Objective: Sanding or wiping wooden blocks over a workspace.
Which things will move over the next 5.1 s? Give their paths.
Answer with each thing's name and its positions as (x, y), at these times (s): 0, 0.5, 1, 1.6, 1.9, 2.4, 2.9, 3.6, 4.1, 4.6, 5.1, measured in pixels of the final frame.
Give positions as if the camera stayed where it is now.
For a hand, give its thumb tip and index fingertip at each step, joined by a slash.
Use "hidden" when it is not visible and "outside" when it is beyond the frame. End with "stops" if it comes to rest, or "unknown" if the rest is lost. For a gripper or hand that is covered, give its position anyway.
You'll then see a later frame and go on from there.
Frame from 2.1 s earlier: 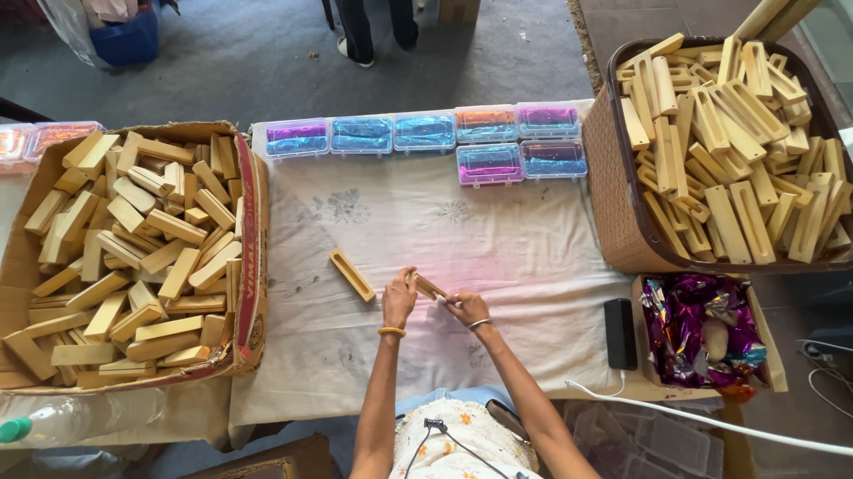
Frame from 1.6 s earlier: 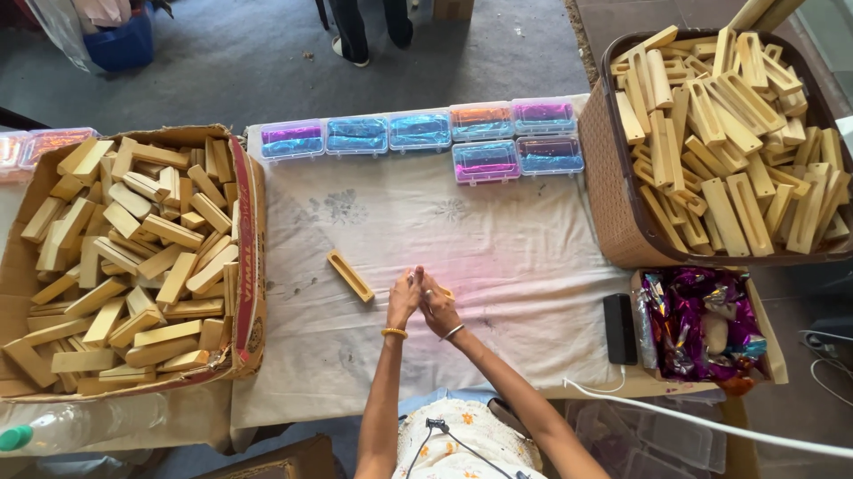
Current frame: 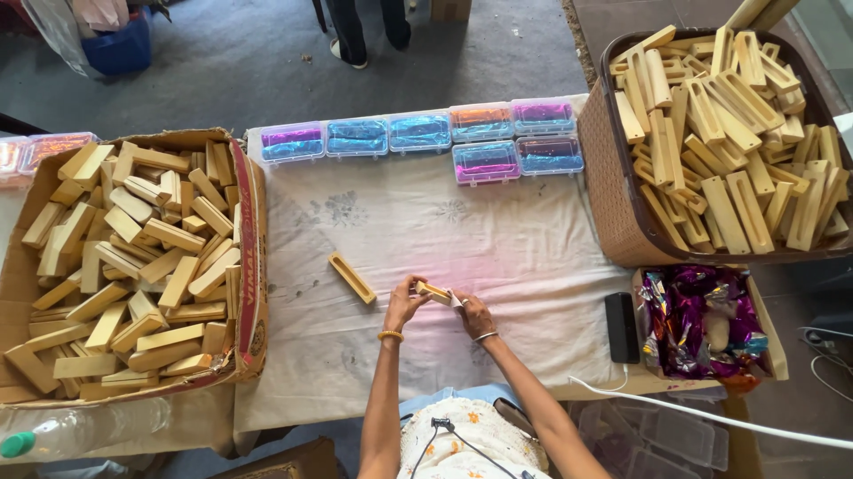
grooved wooden block with a small hole: (433, 293) (445, 297) (442, 303) (435, 307) (430, 311) (427, 311) (456, 301) (436, 296) (440, 301) stops
small white wiping cloth: (456, 301) (423, 301) (413, 307) (459, 306) (460, 301) (442, 308) (419, 301) (429, 300) (444, 304) (471, 300) (429, 300)
left hand: (433, 293)/(426, 278) (413, 294)/(422, 300) (405, 293)/(412, 306) (407, 298)/(425, 305) (402, 299)/(435, 304) (400, 301)/(432, 306) (409, 298)/(429, 298) (418, 285)/(427, 312) (433, 289)/(432, 307) (421, 286)/(430, 298) (414, 283)/(436, 302)
right hand: (456, 305)/(452, 289) (428, 314)/(417, 296) (413, 323)/(408, 296) (457, 312)/(460, 289) (438, 315)/(448, 288) (435, 316)/(432, 296) (417, 313)/(412, 291) (431, 306)/(431, 286) (432, 309)/(437, 289) (474, 302)/(475, 288) (425, 310)/(429, 282)

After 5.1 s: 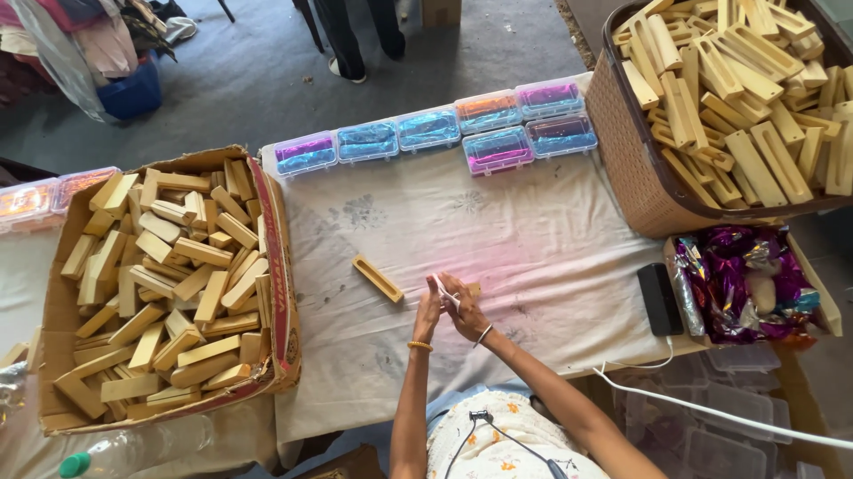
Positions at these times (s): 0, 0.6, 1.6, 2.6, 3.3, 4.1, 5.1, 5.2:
grooved wooden block with a small hole: (461, 290) (458, 292) (477, 293) (445, 294) (469, 293) (435, 284) (460, 311) (461, 312)
small white wiping cloth: (444, 291) (457, 296) (464, 286) (474, 294) (489, 281) (468, 284) (473, 273) (479, 281)
left hand: (428, 278)/(451, 294) (448, 277)/(454, 301) (454, 275)/(464, 298) (415, 274)/(432, 294) (456, 282)/(463, 296) (429, 280)/(439, 283) (474, 315)/(473, 294) (471, 322)/(473, 304)
right hand: (441, 302)/(441, 274) (445, 301)/(453, 280) (458, 284)/(459, 276) (457, 310)/(461, 309) (493, 267)/(483, 286) (459, 284)/(468, 257) (473, 275)/(471, 260) (474, 279)/(469, 269)

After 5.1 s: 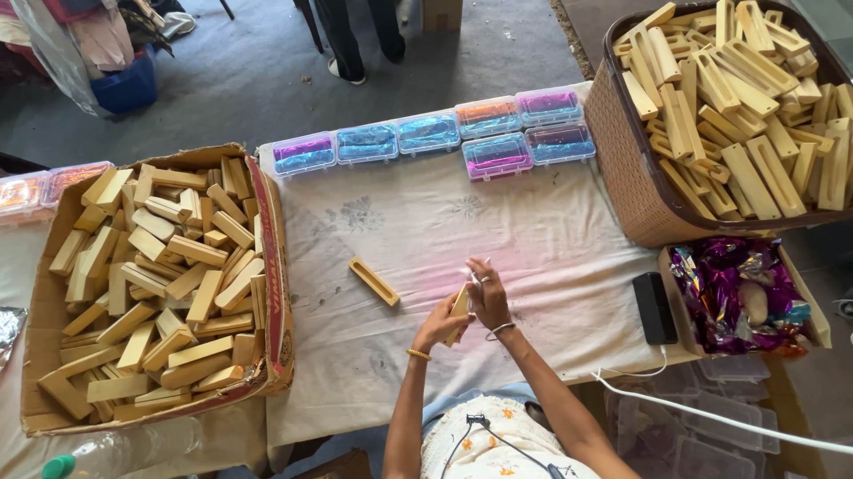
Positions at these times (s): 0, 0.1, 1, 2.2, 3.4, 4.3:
grooved wooden block with a small hole: (458, 313) (460, 314) (482, 284) (475, 275) (450, 299) (444, 293)
small white wiping cloth: (473, 275) (479, 283) (477, 298) (466, 294) (469, 290) (462, 277)
left hand: (473, 317)/(472, 296) (470, 323)/(472, 306) (473, 288)/(471, 303) (465, 312)/(459, 301) (436, 297)/(447, 300) (438, 305)/(432, 290)
right hand: (473, 277)/(471, 262) (474, 281)/(469, 271) (503, 267)/(477, 268) (457, 280)/(458, 285) (475, 288)/(474, 282) (468, 279)/(461, 266)

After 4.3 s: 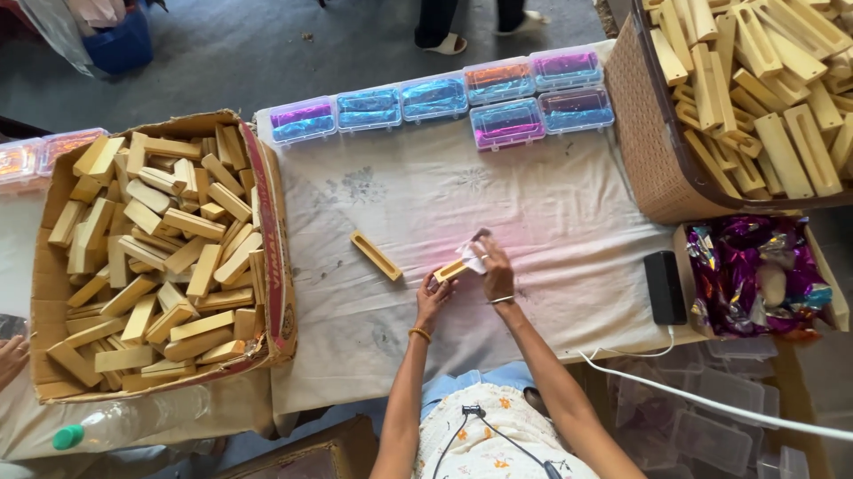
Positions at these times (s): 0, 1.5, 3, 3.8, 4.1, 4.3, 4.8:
grooved wooden block with a small hole: (454, 267) (476, 261) (429, 235) (424, 235) (433, 238) (440, 251) (459, 269)
small white wiping cloth: (473, 253) (453, 269) (501, 236) (441, 260) (452, 259) (458, 260) (476, 294)
left hand: (448, 280)/(442, 264) (442, 267)/(442, 254) (402, 221)/(395, 220) (415, 232)/(425, 218) (429, 228)/(436, 218) (418, 232)/(418, 224) (443, 239)/(451, 229)
right hand: (480, 255)/(472, 241) (460, 270)/(461, 260) (511, 222)/(495, 216) (449, 246)/(442, 236) (437, 265)/(453, 252) (445, 267)/(461, 250) (455, 260)/(443, 271)

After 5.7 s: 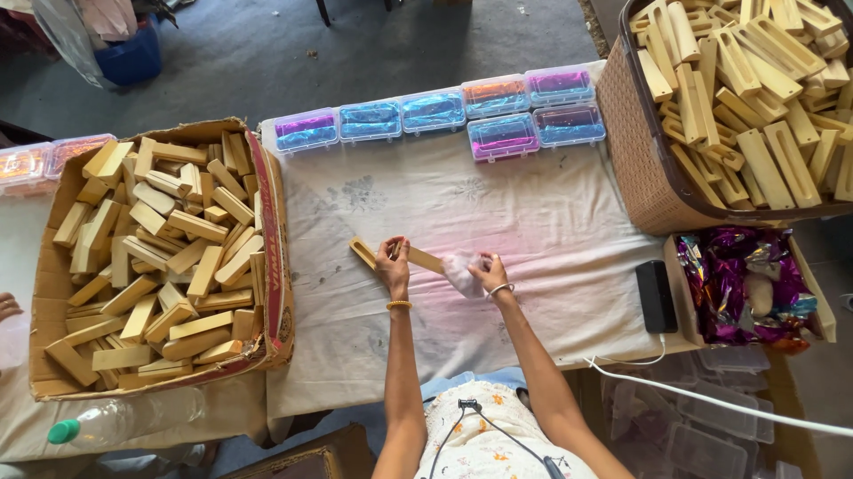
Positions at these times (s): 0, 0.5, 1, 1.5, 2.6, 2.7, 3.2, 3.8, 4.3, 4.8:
grooved wooden block with a small hole: (422, 259) (422, 260) (449, 267) (453, 258) (454, 270) (458, 278) (435, 267) (443, 266) (446, 264) (445, 274)
small white wiping cloth: (462, 273) (479, 242) (438, 258) (456, 260) (455, 269) (458, 271) (449, 277) (458, 265) (466, 254) (455, 285)
left hand: (406, 238)/(400, 237) (406, 239)/(400, 239) (428, 239)/(425, 238) (449, 241)/(447, 238) (452, 245)/(450, 240) (455, 247)/(455, 240) (426, 241)/(422, 238) (419, 234)/(413, 231) (439, 253)/(442, 266) (449, 268)/(442, 283)
right hand: (466, 268)/(474, 253) (471, 255)/(481, 253) (434, 269)/(442, 243) (456, 255)/(456, 259) (442, 276)/(458, 268) (440, 282)/(450, 283) (432, 290)/(443, 284) (455, 258)/(445, 277) (462, 258)/(463, 254) (455, 267)/(452, 272)

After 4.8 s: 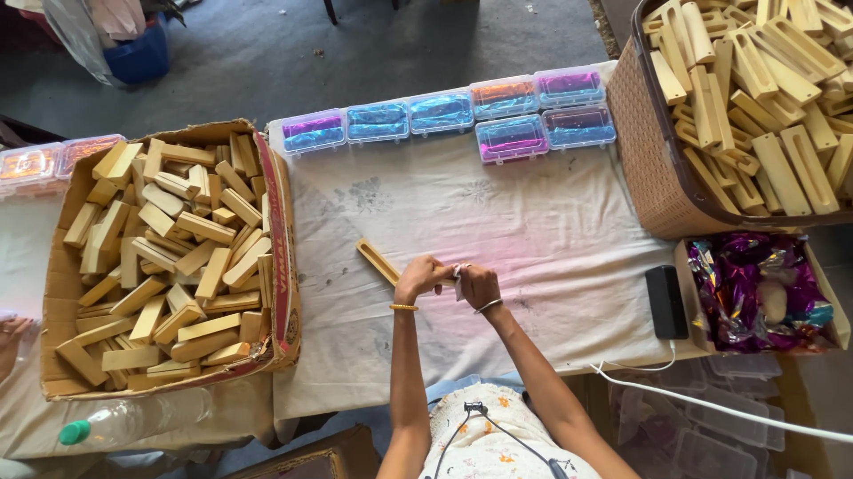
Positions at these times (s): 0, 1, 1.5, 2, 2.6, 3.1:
grooved wooden block with a small hole: (450, 271) (426, 251) (440, 279) (487, 256) (451, 275) (447, 280)
grooved wooden block: (378, 263) (378, 263) (378, 263) (416, 259) (443, 281) (443, 284)
small white wiping cloth: (460, 282) (497, 262) (535, 253) stops
left hand: (455, 265)/(447, 281) (415, 249)/(407, 256) (438, 262)/(431, 262) (408, 283)/(419, 274) (411, 289)/(417, 262) (411, 287)/(421, 266)
right hand: (460, 265)/(458, 270) (502, 254)/(500, 268) (454, 280)/(452, 287) (503, 258)/(480, 264) (469, 290)/(470, 273) (469, 289)/(466, 274)

